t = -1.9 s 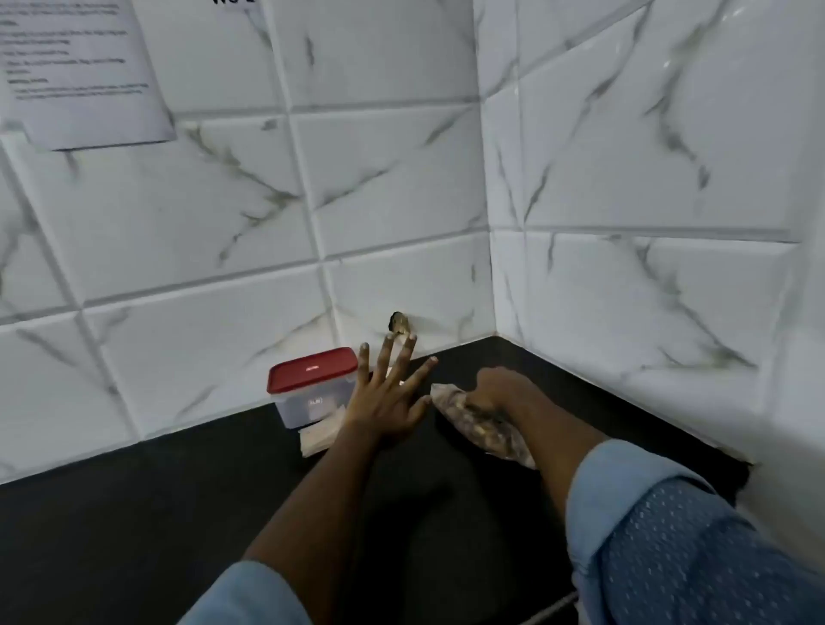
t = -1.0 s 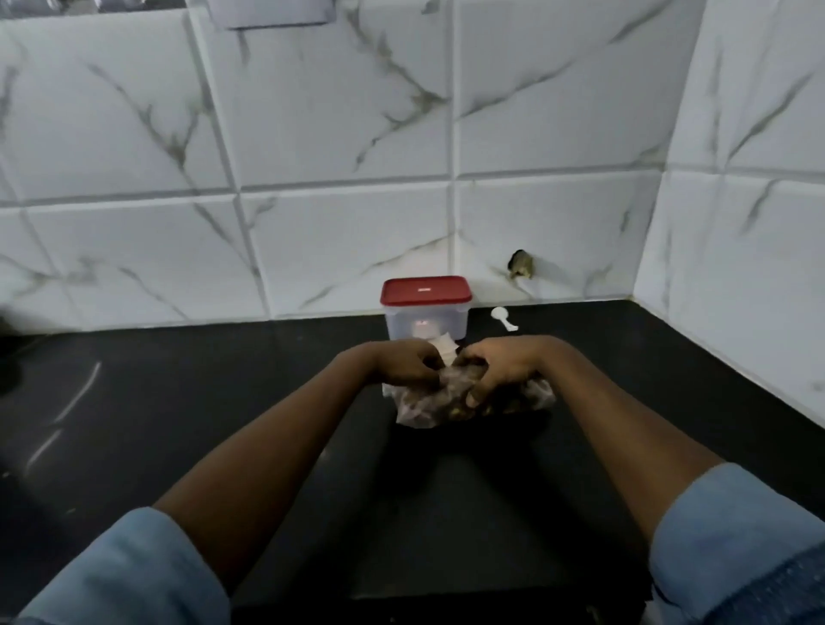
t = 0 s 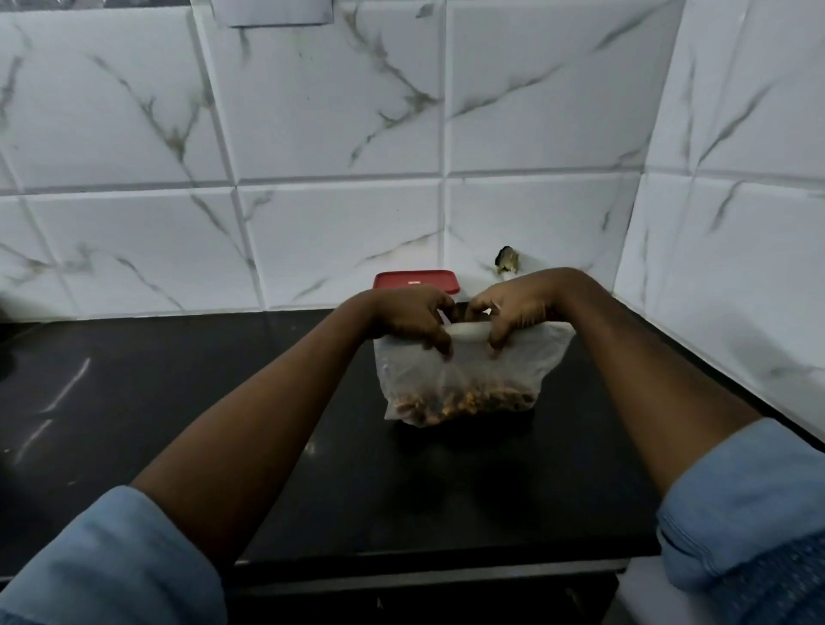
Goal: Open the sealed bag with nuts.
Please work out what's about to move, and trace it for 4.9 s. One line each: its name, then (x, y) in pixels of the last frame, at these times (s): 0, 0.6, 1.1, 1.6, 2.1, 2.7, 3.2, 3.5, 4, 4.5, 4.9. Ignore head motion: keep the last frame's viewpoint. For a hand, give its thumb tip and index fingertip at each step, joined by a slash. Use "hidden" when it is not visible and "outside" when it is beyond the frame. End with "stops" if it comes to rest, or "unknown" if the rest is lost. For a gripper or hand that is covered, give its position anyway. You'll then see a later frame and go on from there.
clear zip bag of nuts: (467, 376) (470, 358) (477, 354) (506, 380) (500, 357) (486, 364) (488, 371) (481, 370) (478, 373) (476, 373) (475, 382)
left hand: (450, 353)/(457, 334) (466, 304)/(467, 301) (474, 261)/(472, 283) (485, 281)/(499, 283) (474, 259)/(484, 258) (435, 284)/(447, 285) (457, 304)/(471, 303) (425, 321)/(437, 308) (437, 316)/(432, 329) (414, 339)/(419, 328) (429, 328)/(418, 339)
right hand: (489, 351)/(470, 336) (503, 304)/(488, 294) (511, 264)/(497, 270) (513, 267)/(513, 275) (543, 263)/(541, 256) (533, 305)/(541, 303) (515, 305)/(514, 296) (536, 321)/(531, 305) (532, 316)/(543, 307) (542, 357)/(521, 345) (533, 342)/(537, 353)

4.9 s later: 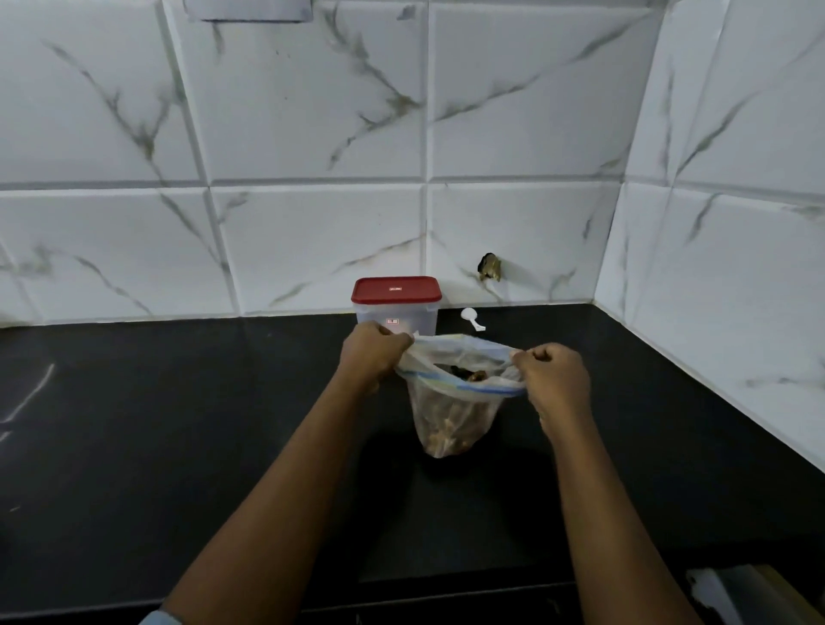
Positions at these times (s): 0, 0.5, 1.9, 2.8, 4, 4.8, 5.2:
clear zip bag of nuts: (456, 394) (455, 384) (458, 395) (464, 403) (521, 394) (503, 376) (501, 373)
left hand: (409, 338)/(399, 350) (397, 367)/(408, 351) (389, 389)/(408, 376) (404, 366)/(415, 370) (479, 348)/(467, 362) (477, 381)/(468, 365) (487, 370)/(455, 363)
right hand: (516, 353)/(520, 364) (509, 381)/(502, 363) (519, 363)/(519, 366) (522, 376)/(519, 391) (522, 329)/(539, 350) (503, 339)/(502, 351) (522, 367)/(544, 361)

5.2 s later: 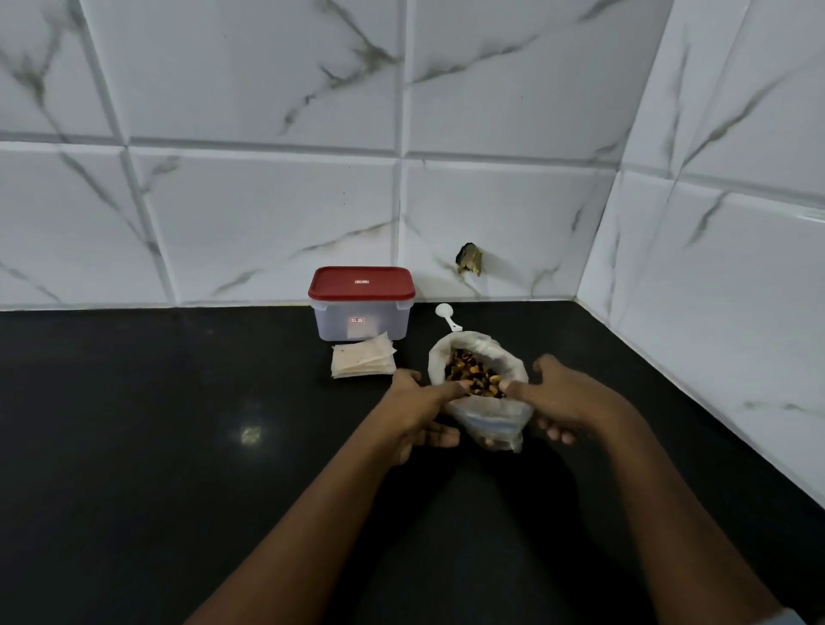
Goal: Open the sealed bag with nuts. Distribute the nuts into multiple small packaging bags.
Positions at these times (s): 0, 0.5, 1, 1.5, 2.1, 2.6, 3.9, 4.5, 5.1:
clear zip bag of nuts: (481, 389) (483, 380) (486, 392) (482, 393) (484, 394) (481, 399) (464, 397) stops
small white plastic spoon: (447, 316) (447, 316) (447, 316) (447, 316) (447, 316) (447, 316) (447, 316) (461, 295) (489, 357)
left hand: (466, 389)/(428, 375) (466, 428)/(449, 385) (461, 427)/(470, 414) (483, 439)/(472, 428) (440, 345)/(442, 358) (431, 335)/(436, 348) (415, 356)/(415, 350) (419, 351)/(421, 345) (415, 358)/(420, 348)
right hand: (505, 384)/(529, 374) (531, 418)/(531, 400) (541, 430)/(508, 390) (521, 449)/(510, 425) (468, 335)/(469, 346) (471, 321)/(470, 340) (480, 320)/(482, 329) (484, 297)/(477, 310) (493, 343)/(493, 350)

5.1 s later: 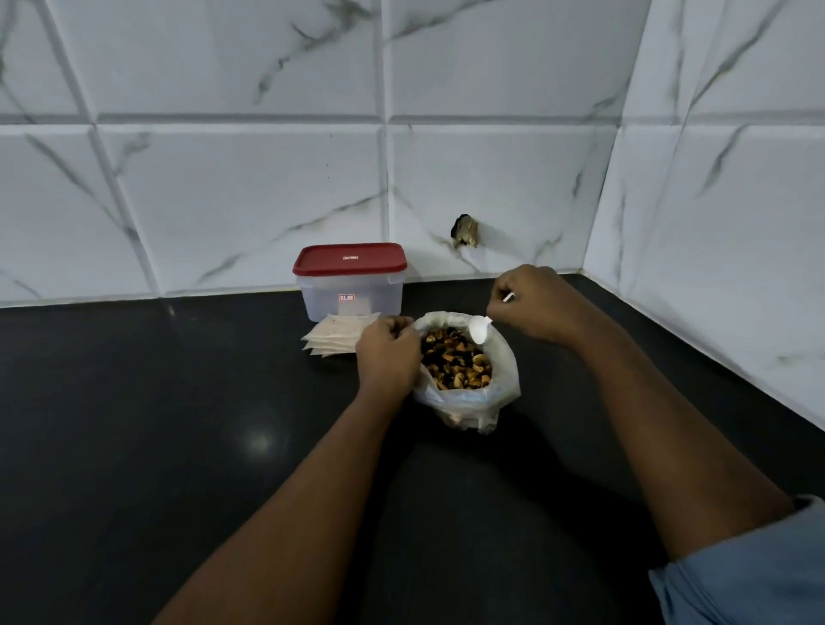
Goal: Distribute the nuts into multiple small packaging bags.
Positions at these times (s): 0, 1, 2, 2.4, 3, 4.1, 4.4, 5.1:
clear zip bag of nuts: (465, 370) (449, 378) stops
small white plastic spoon: (487, 321) (495, 347) (499, 333) (501, 324) stops
small translucent packaging bag: (342, 330) (342, 330) (358, 333) (361, 333) (374, 317) (386, 311) (384, 314) (374, 301)
left hand: (409, 330)/(414, 321) (383, 301)/(392, 323) (339, 334)/(347, 328) (341, 323)/(344, 321) (350, 285)/(363, 284) (371, 302)/(370, 304) (371, 310)/(367, 313) (330, 293)/(314, 284)
right hand: (492, 307)/(492, 315) (508, 338)/(502, 345) (425, 287)/(424, 298) (410, 303)/(405, 309) (401, 294)/(388, 295) (401, 303)/(402, 287) (391, 309)/(388, 298) (409, 290)/(402, 283)

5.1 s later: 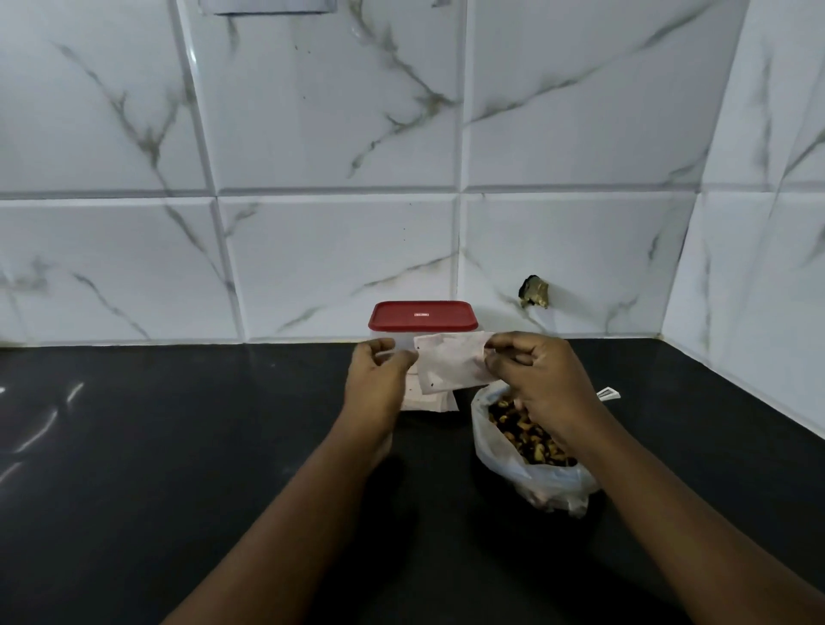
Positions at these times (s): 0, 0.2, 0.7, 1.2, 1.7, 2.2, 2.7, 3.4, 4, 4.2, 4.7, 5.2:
small white plastic spoon: (603, 394) (603, 394) (603, 394) (603, 394) (603, 394) (603, 394) (576, 410) (491, 383) (550, 377) (559, 392) (556, 403) (565, 396)
small translucent packaging bag: (452, 361) (457, 363) (455, 369) (453, 373) (452, 386) (460, 390) (470, 396) (463, 401) (462, 399) (463, 399) stops
left hand: (410, 351)/(394, 341) (414, 361)/(398, 341) (421, 366)/(403, 340) (464, 397)/(448, 332) (456, 399)/(452, 361) (476, 396)/(465, 362) (503, 412)/(484, 381) (495, 414)/(479, 387) (487, 410)/(474, 386) (490, 410)/(477, 386) stops
right hand: (489, 352)/(483, 345) (498, 358)/(487, 353) (481, 372)/(477, 364) (484, 366)/(483, 362) (474, 370)/(465, 364) (466, 381)/(460, 372) (596, 395)/(594, 398) (520, 366)/(515, 366) (567, 356)/(559, 361) (572, 372)/(566, 377) (569, 384)/(567, 392) (590, 385)/(584, 388)

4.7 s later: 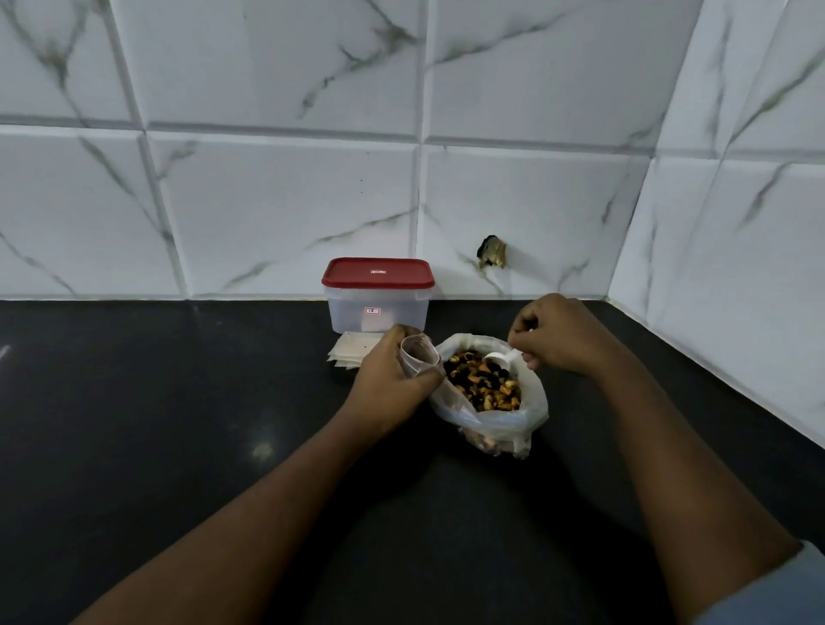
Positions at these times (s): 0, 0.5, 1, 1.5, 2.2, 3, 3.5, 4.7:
small white plastic spoon: (504, 357) (514, 351) (442, 340) (454, 321) (503, 360) (502, 356) (499, 358) (487, 319)
right hand: (518, 339)/(516, 347) (538, 342)/(532, 344) (474, 327)/(466, 322) (480, 322)/(468, 316) (514, 347)/(505, 360) (508, 347)/(502, 354) (515, 355)/(504, 358) (504, 319)/(493, 315)

